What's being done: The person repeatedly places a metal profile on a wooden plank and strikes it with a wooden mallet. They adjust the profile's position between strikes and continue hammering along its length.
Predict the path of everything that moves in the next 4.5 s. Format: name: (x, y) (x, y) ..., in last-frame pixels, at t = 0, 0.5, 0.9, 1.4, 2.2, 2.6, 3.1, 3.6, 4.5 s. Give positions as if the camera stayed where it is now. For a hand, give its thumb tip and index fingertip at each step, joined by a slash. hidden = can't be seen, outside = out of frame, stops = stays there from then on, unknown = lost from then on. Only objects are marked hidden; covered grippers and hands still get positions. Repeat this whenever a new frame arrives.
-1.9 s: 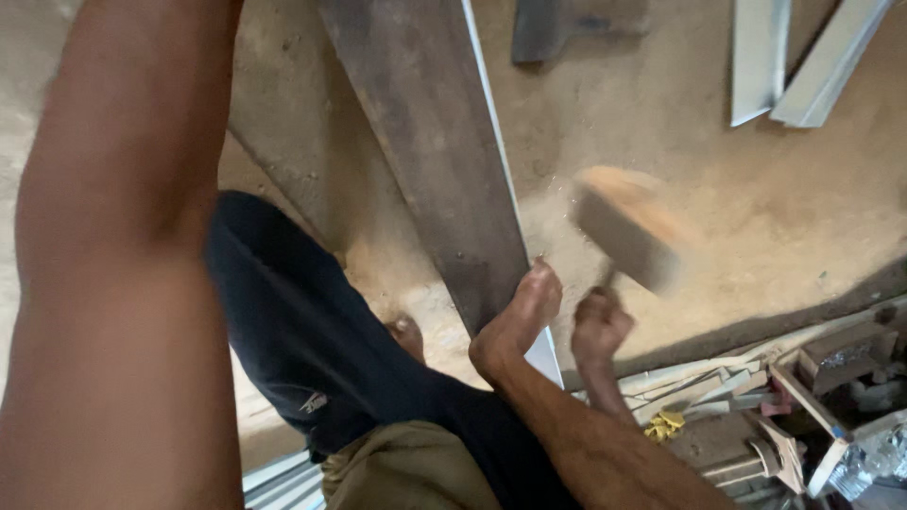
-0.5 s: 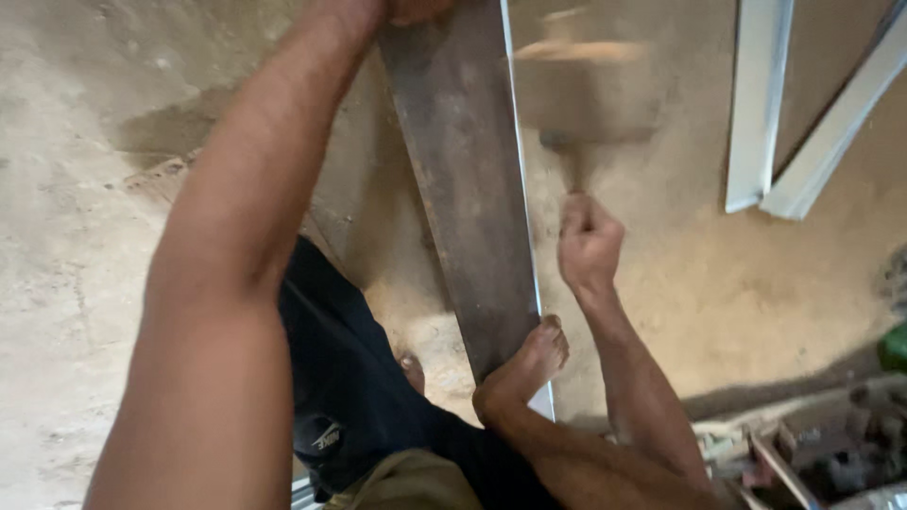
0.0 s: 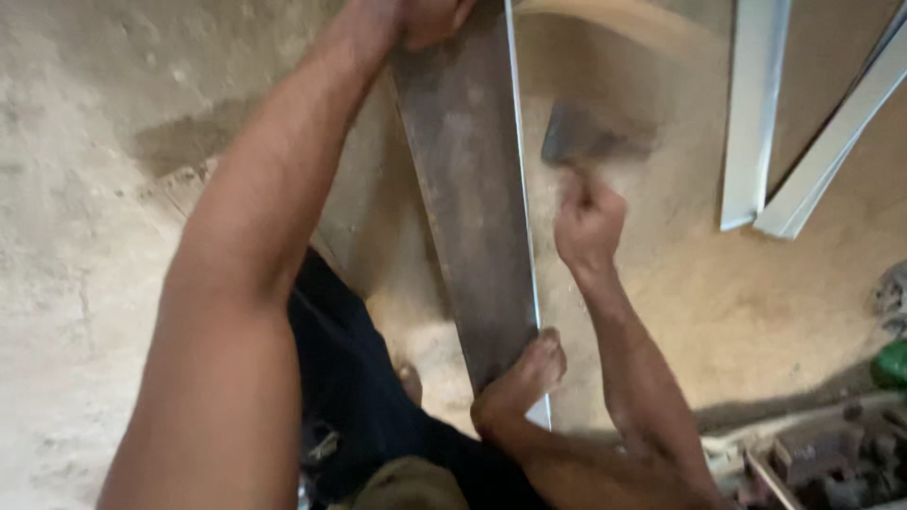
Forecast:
wooden mallet: (602, 78) outside (817, 40) outside (676, 128) (676, 128) (676, 128) (677, 135) outside
silver metal profile: hidden (520, 137) (522, 146) (520, 138) (544, 92) (465, 19) outside outside outside
right hand: (620, 179)/(600, 185) (762, 209)/(704, 204) (629, 113)/(611, 127) (669, 72)/(625, 96) (572, 334)/(571, 329) (518, 237)/(529, 218) (526, 233)/(561, 194) (644, 160)/(687, 134) outside

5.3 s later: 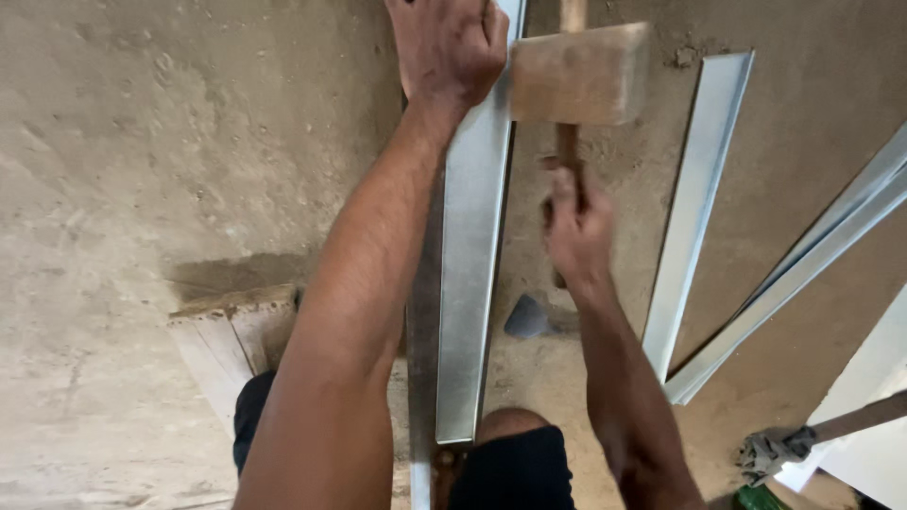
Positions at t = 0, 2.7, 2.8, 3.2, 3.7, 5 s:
wooden mallet: (574, 92) (534, 388) (545, 418) (552, 420) (533, 412) (548, 388)
silver metal profile: hidden hidden hidden hidden (464, 404) (441, 271)
right hand: (567, 178)/(563, 162) (519, 437)/(504, 445) (517, 443)/(502, 453) (520, 461)/(503, 470) (514, 453)/(510, 462) (567, 417)/(553, 406)

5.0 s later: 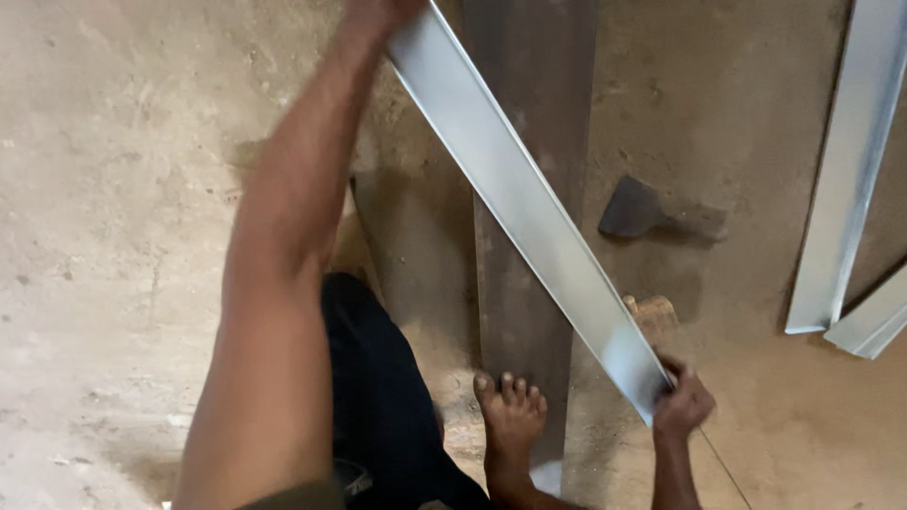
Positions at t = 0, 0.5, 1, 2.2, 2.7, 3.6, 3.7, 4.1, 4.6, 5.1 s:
silver metal profile: (517, 198) (500, 128) (575, 163) (576, 137) (581, 140) (669, 90) (584, 135) (578, 129) (583, 100) outside
right hand: (688, 368)/(667, 357) (602, 367)/(666, 328) (563, 343)/(572, 333) (567, 364)/(578, 346) (566, 367)/(577, 361) (580, 389)/(585, 381) (572, 380)/(580, 365) (561, 370)/(569, 357) (566, 359)/(575, 341) (609, 222)/(586, 212)

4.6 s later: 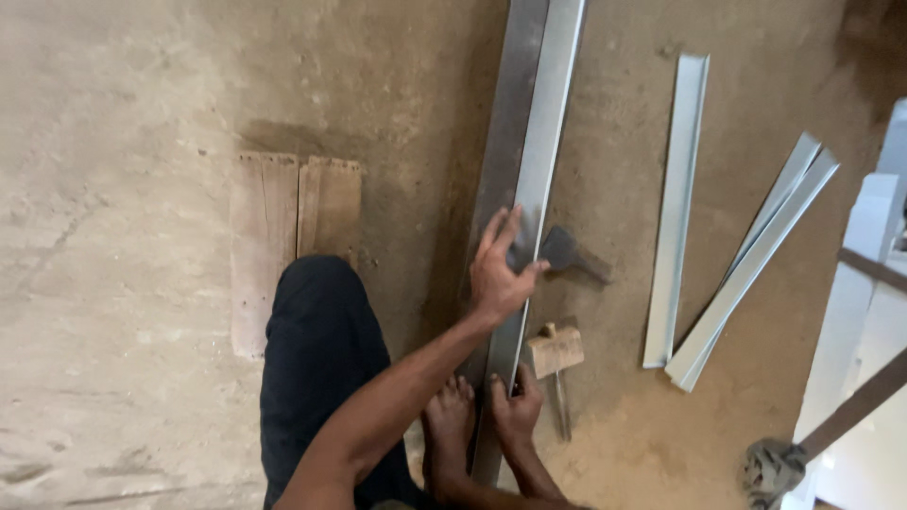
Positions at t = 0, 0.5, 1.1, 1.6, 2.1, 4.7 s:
silver metal profile: (539, 163) (548, 102) (507, 167) (505, 92) (490, 52) (744, 269)
thin metal rod: hidden hidden (529, 486) (502, 356) hidden (439, 249)
left hand: (547, 269)/(519, 208) (527, 226)/(507, 193) (599, 160)/(556, 129) (591, 146)/(539, 116) (554, 135)/(548, 139) (455, 156)/(457, 178)
right hand: (498, 375)/(505, 359) (549, 247)/(528, 244) (505, 392)/(505, 370) (519, 245)/(504, 237) (506, 271)/(508, 265) (630, 295)/(662, 290)

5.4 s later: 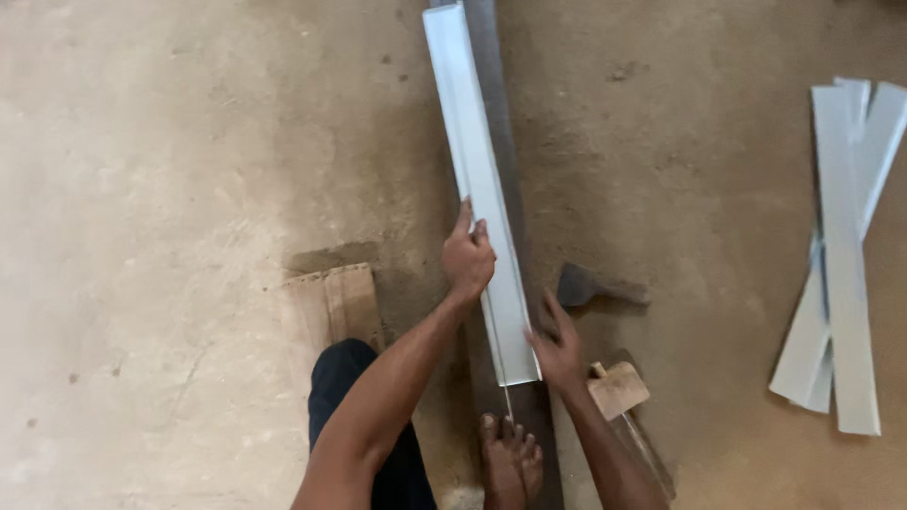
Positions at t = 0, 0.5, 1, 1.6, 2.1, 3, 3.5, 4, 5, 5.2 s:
wooden mallet: (622, 399) (622, 399) (622, 399) (615, 397) (543, 77) (516, 65) (525, 48) (538, 52) (516, 52) (524, 50)
silver metal profile: (479, 191) (484, 194) (487, 223) (492, 239) (502, 223) (505, 222) (501, 216) stops
thin metal rod: (489, 305) (521, 301) (518, 329) (518, 303) (520, 270) (520, 266) (517, 259) stops
left hand: (481, 227)/(468, 209) (508, 211)/(501, 203) (499, 213)/(498, 204) (502, 144)/(483, 125) (502, 153)/(497, 131) stops
right hand: (529, 336)/(550, 297) (500, 450)/(499, 426) outside (621, 430)/(643, 423) (561, 150)/(563, 142) (532, 101)/(539, 88) (518, 50)/(527, 41) (532, 89)/(544, 73) (532, 89)/(534, 89) (530, 71)/(534, 70)

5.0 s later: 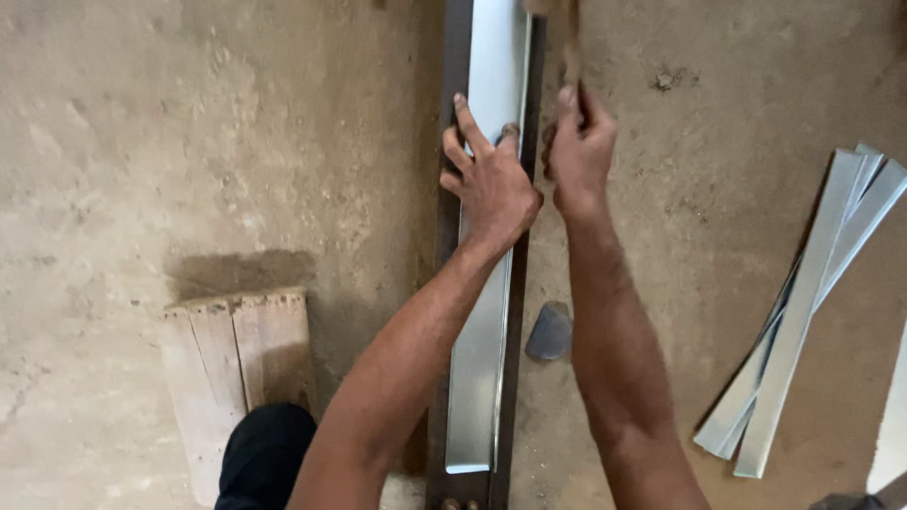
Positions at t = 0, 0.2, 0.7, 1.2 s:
wooden mallet: (568, 25) (578, 22) (572, 23) (599, 11)
left hand: (515, 184)/(513, 136) (515, 183)/(514, 140) (519, 165)/(517, 135) (518, 183)/(517, 137)
right hand: (575, 90)/(571, 82) (578, 59)/(578, 52) (581, 112)/(602, 87) (588, 57)/(601, 36)

